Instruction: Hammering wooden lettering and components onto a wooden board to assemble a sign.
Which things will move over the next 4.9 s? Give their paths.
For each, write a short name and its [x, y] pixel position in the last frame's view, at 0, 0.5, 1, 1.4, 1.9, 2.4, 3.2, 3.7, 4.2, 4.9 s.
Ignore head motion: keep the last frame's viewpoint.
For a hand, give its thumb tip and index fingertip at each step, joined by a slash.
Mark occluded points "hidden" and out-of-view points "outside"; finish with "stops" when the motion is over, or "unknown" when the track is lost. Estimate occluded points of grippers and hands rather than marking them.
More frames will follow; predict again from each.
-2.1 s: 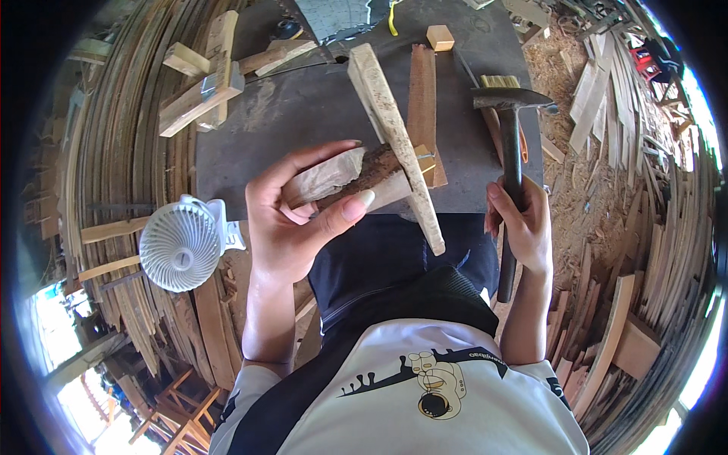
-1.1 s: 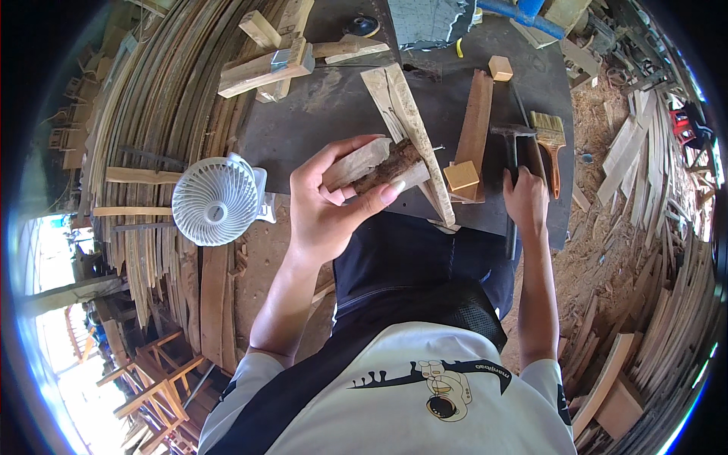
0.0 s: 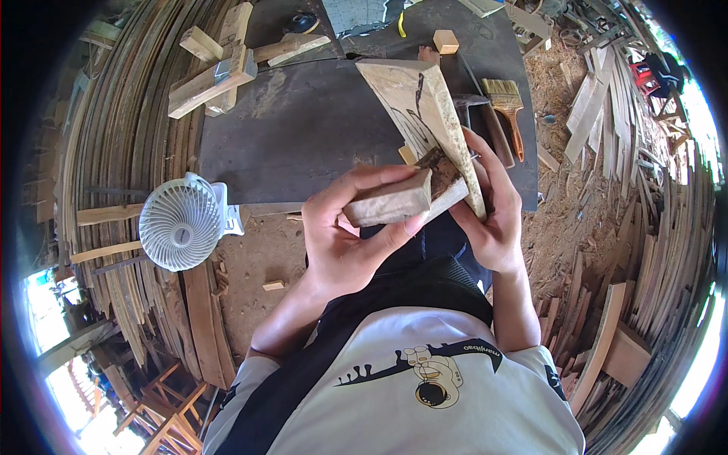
lettered wooden sign board: [427, 125] [418, 123] [439, 120] [493, 120] [511, 132] [519, 139] [529, 129] [556, 127] [438, 100] [351, 113]
small pale wood block: [389, 200] [373, 199] [382, 177] [322, 151] [356, 164] [418, 149] [308, 126] [310, 127] [300, 122] [293, 125]
wood block with dark bark: [441, 182] [425, 201] [430, 184] [489, 176] [513, 192] [555, 172] [578, 171] [595, 171] [437, 158] [365, 153]
left hand: [419, 218]/[403, 167] [401, 224]/[390, 168] [402, 188]/[400, 155] [318, 158]/[336, 149] [324, 150]/[373, 152] [403, 137]/[429, 133] [314, 129]/[305, 112] [321, 139]/[312, 121] [299, 133]/[293, 119] [369, 159]/[357, 138]
right hand: [452, 199]/[463, 129] [462, 203]/[456, 153] [470, 197]/[469, 151] [502, 186]/[518, 150] [521, 203]/[539, 167] [542, 195]/[548, 167] [556, 184]/[548, 163] [571, 188]/[574, 166] [470, 165]/[480, 108] [412, 144]/[375, 104]

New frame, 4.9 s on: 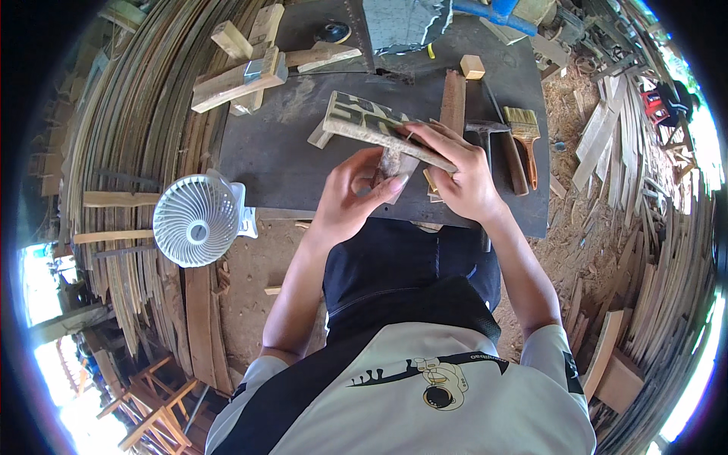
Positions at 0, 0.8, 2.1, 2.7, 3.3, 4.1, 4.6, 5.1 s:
lettered wooden sign board: [384, 130] [388, 137] [383, 136] [376, 149] [380, 149] stops
metal hammer: [487, 154] [487, 154] [487, 154] [489, 173] [515, 174] [421, 194] [429, 190] [421, 199]
wood block with dark bark: [394, 171] [386, 174] [363, 179] [359, 191] [367, 190] [375, 187] [377, 186] [373, 191]
left hand: [398, 177]/[387, 154] [404, 188]/[385, 175] [384, 179]/[375, 163] [376, 184]/[370, 171] [382, 183]/[373, 168] [388, 180]/[376, 162] stops
right hand: [439, 166]/[410, 124] [438, 178]/[414, 125] [400, 184]/[375, 142] [493, 163]/[509, 161] [507, 168]/[509, 184] [430, 204]/[435, 194] [434, 207]/[439, 200] [429, 209]/[436, 203]

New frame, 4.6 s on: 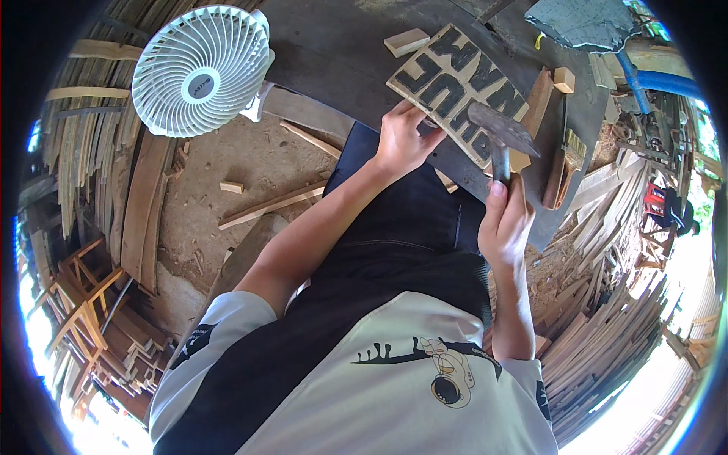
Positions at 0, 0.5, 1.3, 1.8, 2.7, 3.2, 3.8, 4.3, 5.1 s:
lettered wooden sign board: [457, 96] [454, 97] [456, 94] [454, 92] [447, 83] [456, 91] [460, 83] [476, 86] [482, 81]
metal hammer: [500, 165] [489, 168] [512, 171] [490, 163] [511, 179] [523, 172] [547, 159] [567, 158] [565, 162]
wood block with dark bark: [428, 126] [423, 129] [426, 127] [423, 127] [426, 130] [422, 127] [443, 111] [462, 107] [474, 99]
left hand: [443, 128]/[444, 106] [442, 128]/[443, 108] [444, 128]/[443, 106] [441, 130]/[441, 109] [450, 122]/[442, 106] [442, 125]/[442, 108] [462, 120]/[450, 105] [487, 120]/[467, 99] [498, 108]/[485, 122]
right hand: [493, 182]/[496, 176] [487, 181]/[491, 178] [496, 183]/[496, 185] [483, 174]/[484, 173] [512, 161]/[491, 183] [511, 173]/[502, 188] [504, 146]/[516, 127] [521, 134]/[531, 158] [557, 112]/[542, 103]

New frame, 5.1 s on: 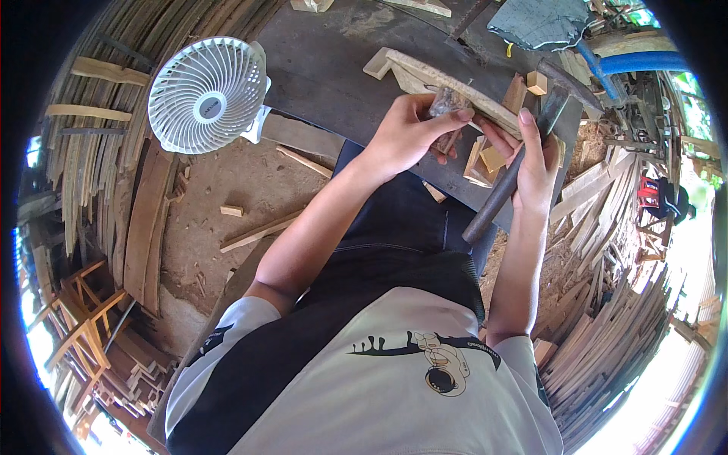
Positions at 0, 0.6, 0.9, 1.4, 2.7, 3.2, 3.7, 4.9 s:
lettered wooden sign board: [453, 91] [451, 98] [453, 98] [461, 85] [454, 97] [452, 103] [474, 98] [477, 101]
metal hammer: [529, 150] [541, 148] [547, 145] [556, 145] [562, 144] [569, 154] [584, 166] [585, 168]
wood block with dark bark: [447, 108] [451, 119] [452, 117] [453, 100] [463, 131] [461, 155] [461, 152] [473, 145]
left hand: [468, 114]/[459, 128] [476, 129]/[466, 143] [469, 131]/[456, 132] [458, 113]/[440, 88] [495, 165]/[486, 161] [484, 173]/[495, 172] [475, 145]/[468, 148] [501, 161]/[491, 149]
right hand: [523, 110]/[512, 105] [523, 120]/[519, 128] [522, 122]/[519, 125] [519, 124]/[518, 120] [534, 138]/[532, 140] [549, 140]/[546, 152] [540, 155]/[553, 180] [561, 150]/[557, 160]

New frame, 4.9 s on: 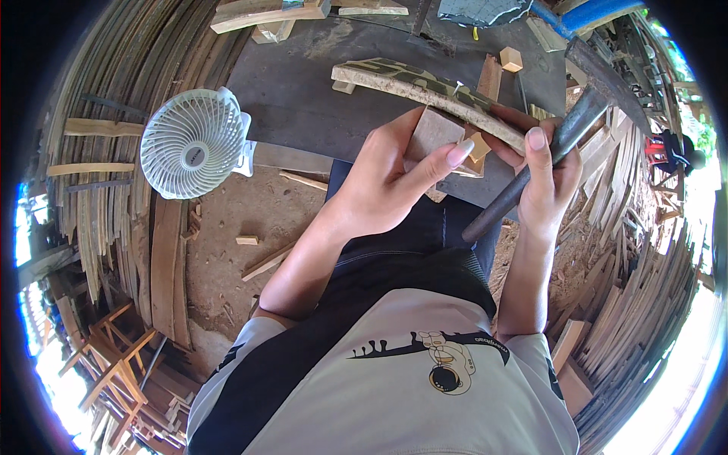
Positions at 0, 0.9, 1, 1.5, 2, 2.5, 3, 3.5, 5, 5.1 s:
lettered wooden sign board: [430, 96] [430, 91] [432, 93] [429, 105] [431, 106] [438, 99] [484, 91] [470, 92] [438, 95] [436, 95]
metal hammer: [562, 136] [564, 136] [560, 136] [553, 126] [556, 132] [558, 138] [575, 150] [570, 149] [547, 145] [544, 145]
wood block with dark bark: [435, 141] [426, 134] [431, 134] [421, 142] [425, 146] [424, 144] [425, 155] [431, 142] [415, 133] [413, 134]
left hand: [463, 151]/[458, 140] [448, 139]/[454, 129] [449, 138]/[448, 130] [425, 139]/[461, 129] [432, 151]/[466, 131] [439, 153]/[465, 131] [420, 130]/[465, 130] [415, 99]/[470, 115] [449, 125]/[413, 102] [449, 128]/[411, 103]
right hand: [531, 124]/[532, 135] [522, 108]/[526, 134] [512, 113]/[514, 133] [518, 107]/[507, 106] [518, 111]/[509, 113] [519, 115]/[511, 118] [564, 123]/[546, 117] [550, 121]/[540, 138] [508, 126]/[516, 144] [507, 128]/[515, 143]

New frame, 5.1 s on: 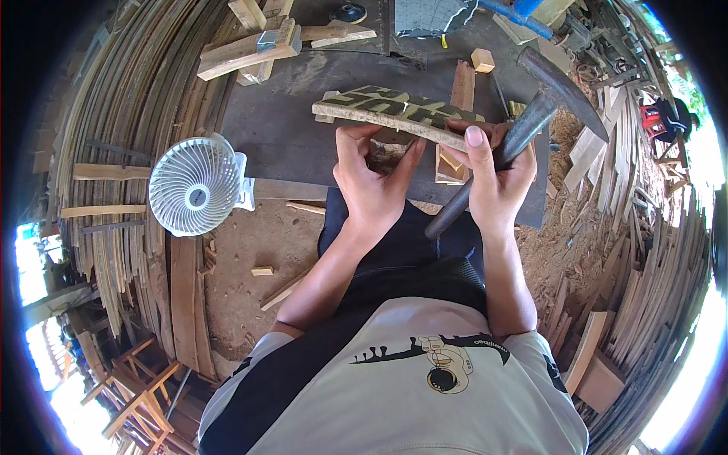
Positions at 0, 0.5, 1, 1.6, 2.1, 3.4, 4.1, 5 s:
lettered wooden sign board: [398, 114] [396, 117] [384, 127] [375, 131] [381, 140] [485, 155] [436, 171] [441, 167]
metal hammer: [512, 140] [498, 137] [465, 128] [457, 130] [467, 132] [534, 203] [481, 173] [469, 167]
wood block with dark bark: [387, 154] [385, 155] [378, 155] [378, 152] hidden [338, 146] stops
left hand: [419, 142]/[378, 125] [409, 142]/[368, 108] [401, 150]/[375, 124] [397, 150]/[377, 127] [296, 137]/[284, 120] [461, 146]/[443, 132] [428, 166]/[393, 162] [433, 164]/[403, 162]
right hand: [470, 131]/[484, 144] [448, 132]/[471, 158] [423, 129]/[429, 126] [422, 130]/[431, 133] [446, 112]/[447, 123] [547, 161]/[534, 164] [479, 173]/[483, 189] [467, 170]/[477, 178]

